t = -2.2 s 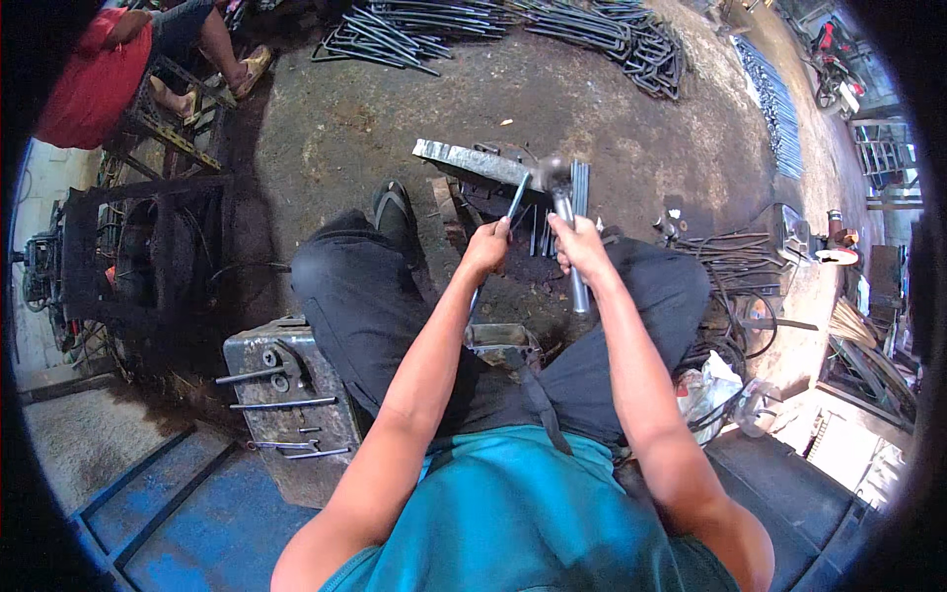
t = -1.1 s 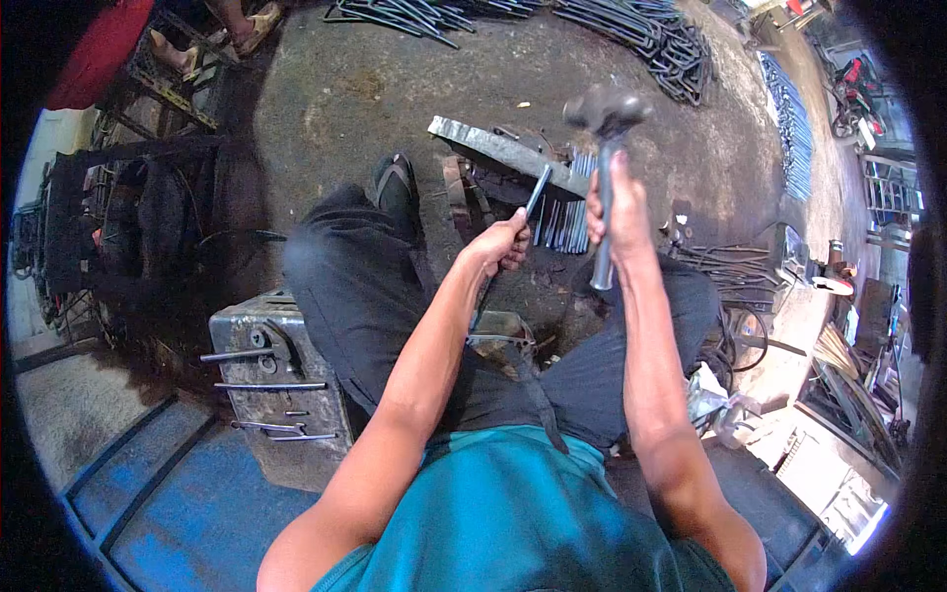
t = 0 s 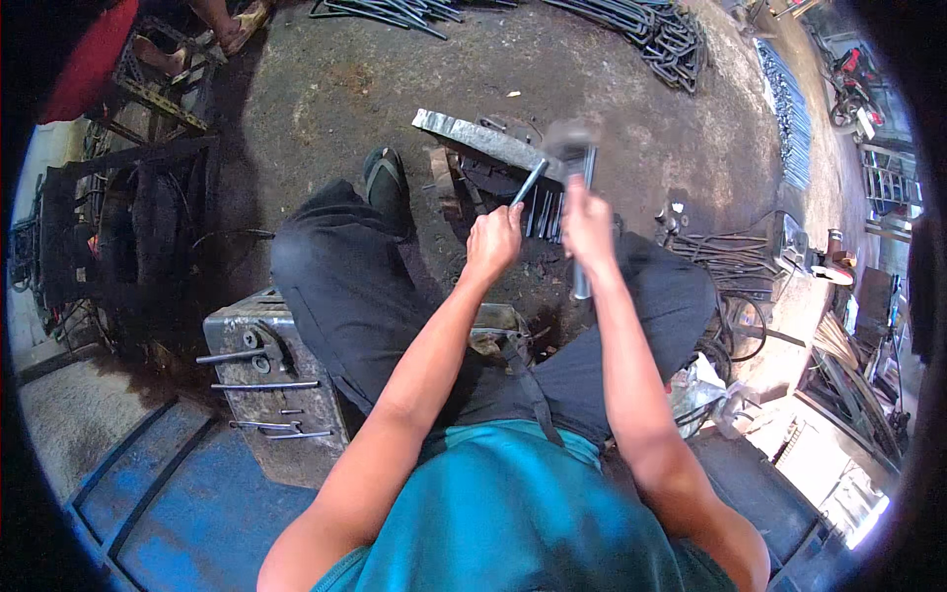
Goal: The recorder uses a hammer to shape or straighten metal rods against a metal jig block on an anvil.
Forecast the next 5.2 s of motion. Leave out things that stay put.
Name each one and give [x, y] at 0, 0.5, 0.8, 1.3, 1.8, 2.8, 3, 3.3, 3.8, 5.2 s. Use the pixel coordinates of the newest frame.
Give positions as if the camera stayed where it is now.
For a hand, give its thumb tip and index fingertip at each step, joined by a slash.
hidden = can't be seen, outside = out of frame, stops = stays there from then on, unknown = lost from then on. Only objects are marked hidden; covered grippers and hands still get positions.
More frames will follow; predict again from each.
ball-peen hammer: [576, 189] [681, 139] [566, 182] [650, 146] [610, 132] [642, 140] [579, 170] [641, 110] [572, 167] [582, 177]
straight steel rod: [500, 226] [500, 230] [507, 231] [501, 229] [499, 225] [505, 226] [489, 254] [507, 230] [503, 241] [509, 216]
right hand: [584, 176]/[570, 208] [701, 141]/[637, 161] [567, 164]/[563, 202] [651, 151]/[611, 180] [613, 127]/[599, 168] [643, 140]/[614, 180] [573, 146]/[571, 189] [653, 99]/[622, 138] [570, 150]/[572, 183] [578, 154]/[576, 196]

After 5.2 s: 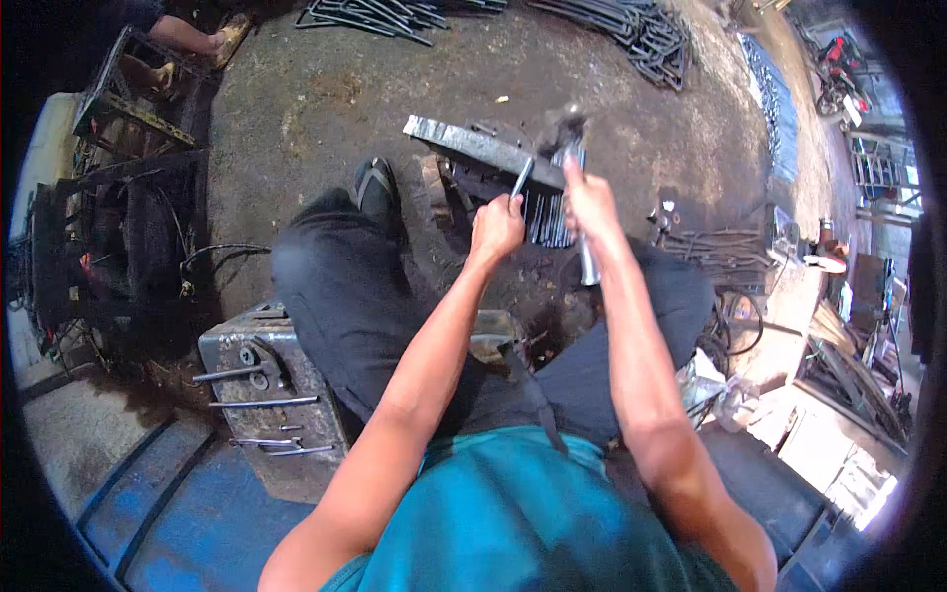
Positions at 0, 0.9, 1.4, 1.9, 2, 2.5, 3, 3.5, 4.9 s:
ball-peen hammer: [576, 181] [608, 157] [578, 194] [579, 210] [575, 206] [570, 203] [570, 203] [576, 215] [563, 177]
straight steel rod: [503, 222] [501, 224] [496, 229] [517, 194] [526, 193] [530, 201] [524, 212] [503, 243] [519, 238]
left hand: [517, 206]/[510, 217] [516, 206]/[504, 216] [514, 201]/[502, 213] [532, 182]/[532, 192] [547, 181]/[538, 194] [550, 193]/[532, 201] [547, 190]/[530, 202] [521, 190]/[523, 214] [532, 210]/[526, 224]
right hand: [571, 158]/[570, 199] [620, 141]/[601, 185] [581, 179]/[580, 218] [578, 196]/[576, 224] [571, 197]/[571, 224] [566, 195]/[562, 219] [566, 197]/[561, 223] [572, 195]/[568, 234] [561, 160]/[563, 200]

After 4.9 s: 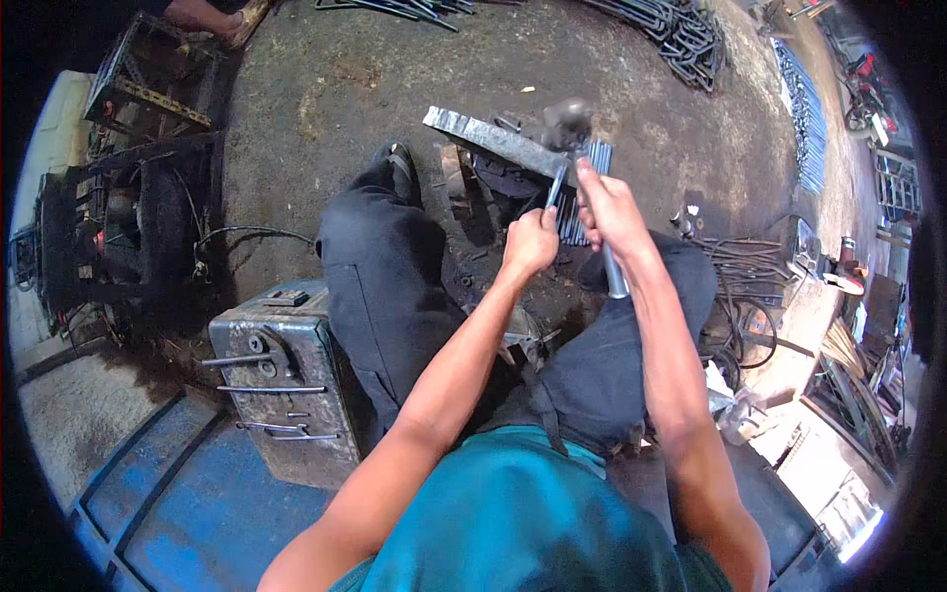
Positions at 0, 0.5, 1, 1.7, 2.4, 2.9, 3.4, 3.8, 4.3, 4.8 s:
ball-peen hammer: [586, 181] [599, 207] [687, 173] [682, 166] [605, 205] [573, 200] [580, 201] [633, 193] [601, 216] [591, 216]
straight steel rod: [537, 237] [534, 232] [528, 229] [530, 227] [479, 218] [392, 159] [415, 165] [431, 169] [447, 174] [433, 173]
left hand: [552, 209]/[545, 222] [550, 211]/[540, 218] [542, 201]/[534, 221] [548, 205]/[539, 222] [483, 188]/[485, 190] [392, 122]/[366, 114] [503, 182]/[511, 180] [551, 215]/[554, 218] [430, 222]/[422, 223] [433, 228]/[427, 219]
right hand: [586, 162]/[585, 204] [595, 185]/[597, 227] [698, 173]/[651, 210] [694, 172]/[647, 205] [614, 191]/[593, 223] [583, 188]/[571, 224] [589, 187]/[577, 225] [647, 179]/[629, 213] [599, 189]/[590, 222] [571, 195]/[574, 209]

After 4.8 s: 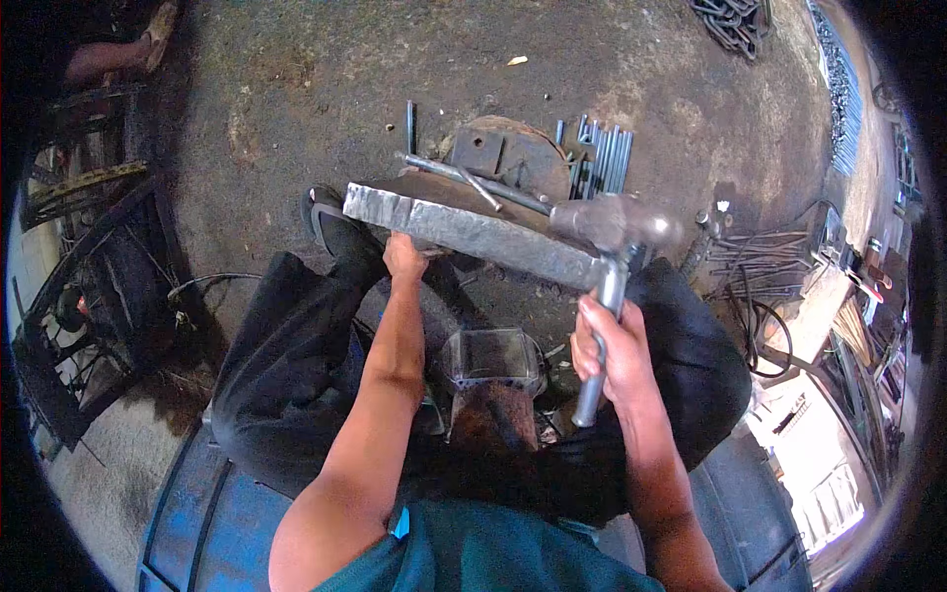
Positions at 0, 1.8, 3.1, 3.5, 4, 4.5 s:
ball-peen hammer: [611, 289] [538, 285] [544, 342] stops
straight steel rod: [410, 181] [368, 414] outside outside outside [510, 579]
left hand: [419, 245]/[410, 234] [358, 411]/[383, 412] [324, 578]/[360, 572] [303, 549]/[355, 558] [296, 550]/[355, 563] outside
right hand: [585, 302]/[588, 318] [542, 302]/[539, 307] [778, 568]/outside unknown

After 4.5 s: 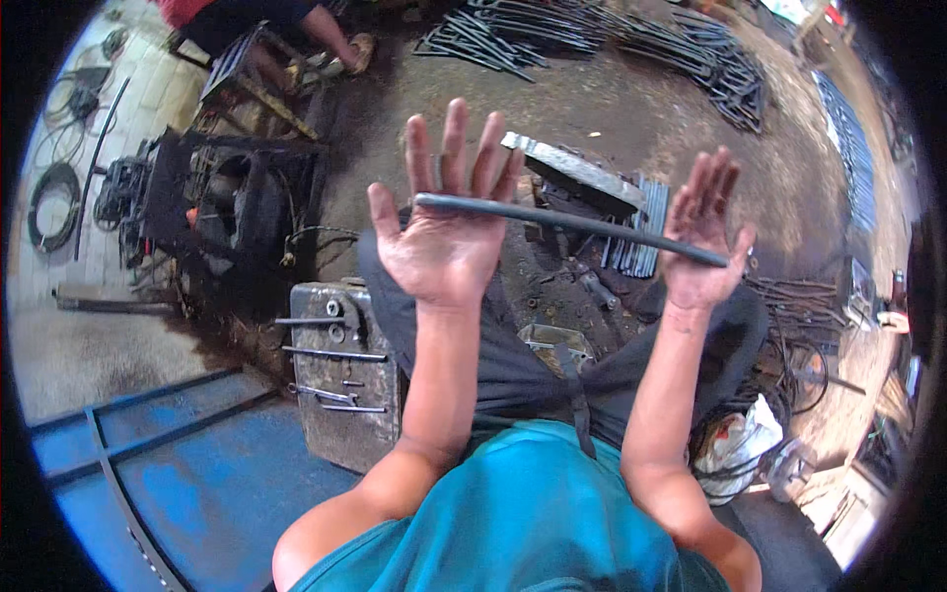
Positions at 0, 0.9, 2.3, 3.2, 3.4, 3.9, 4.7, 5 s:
straight steel rod: [577, 223] [604, 245] [570, 220] [476, 178] [500, 195] stops
short thin metal piece: hidden hidden hidden hidden hidden hidden [613, 211] [638, 236]
left hand: [375, 185]/[416, 114] [358, 212]/[419, 107] [448, 186]/[470, 163] [458, 167]/[439, 162] [481, 174]/[478, 171] [591, 253]/[594, 257] [578, 283]/[580, 283] [604, 278]/[600, 276]
right hand: [758, 223]/[740, 163] [711, 219]/[687, 173] [710, 221]/[689, 191] [566, 237]/[554, 239] [593, 235]/[582, 234] [622, 254]/[614, 255] [610, 212]/[615, 220] [629, 235]/[631, 245]

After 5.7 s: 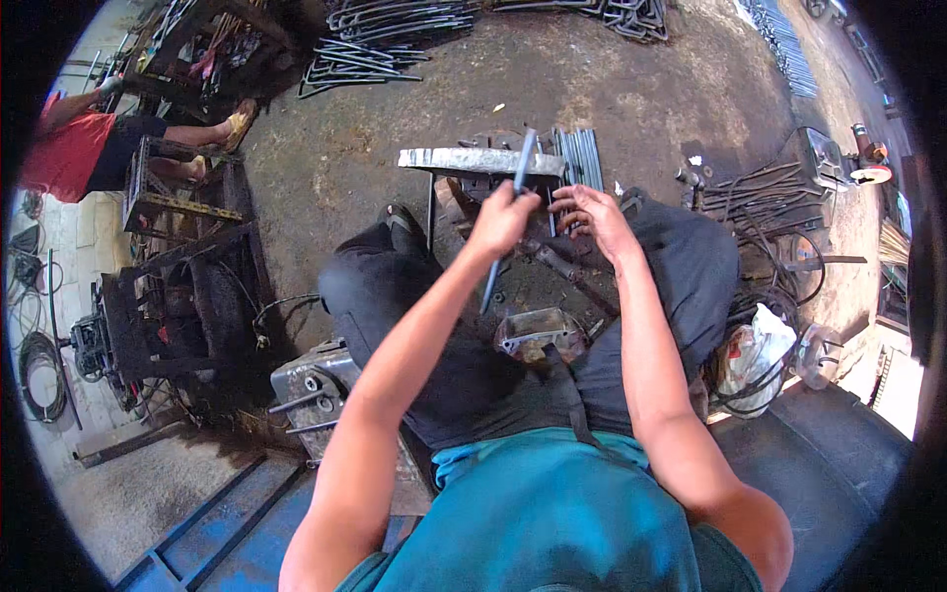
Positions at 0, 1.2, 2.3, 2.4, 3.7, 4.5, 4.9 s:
ball-peen hammer: [562, 268] [555, 260] [519, 122] [502, 91] [547, 176] [535, 168] [519, 64]
straight steel rod: [511, 216] [489, 236] [476, 223] [477, 221] [470, 215] [461, 213] [462, 220]
left hand: [528, 192]/[526, 198] [511, 198]/[509, 227] [514, 202]/[497, 224] [512, 206]/[496, 224] [507, 195]/[490, 220] [498, 190]/[482, 209] [497, 197]/[482, 209]
right hand: [572, 191]/[558, 200] [550, 278]/[558, 284] [534, 157]/[552, 169] [529, 129]/[551, 149] [548, 200]/[564, 213] [542, 200]/[559, 211] [532, 110]/[556, 128]

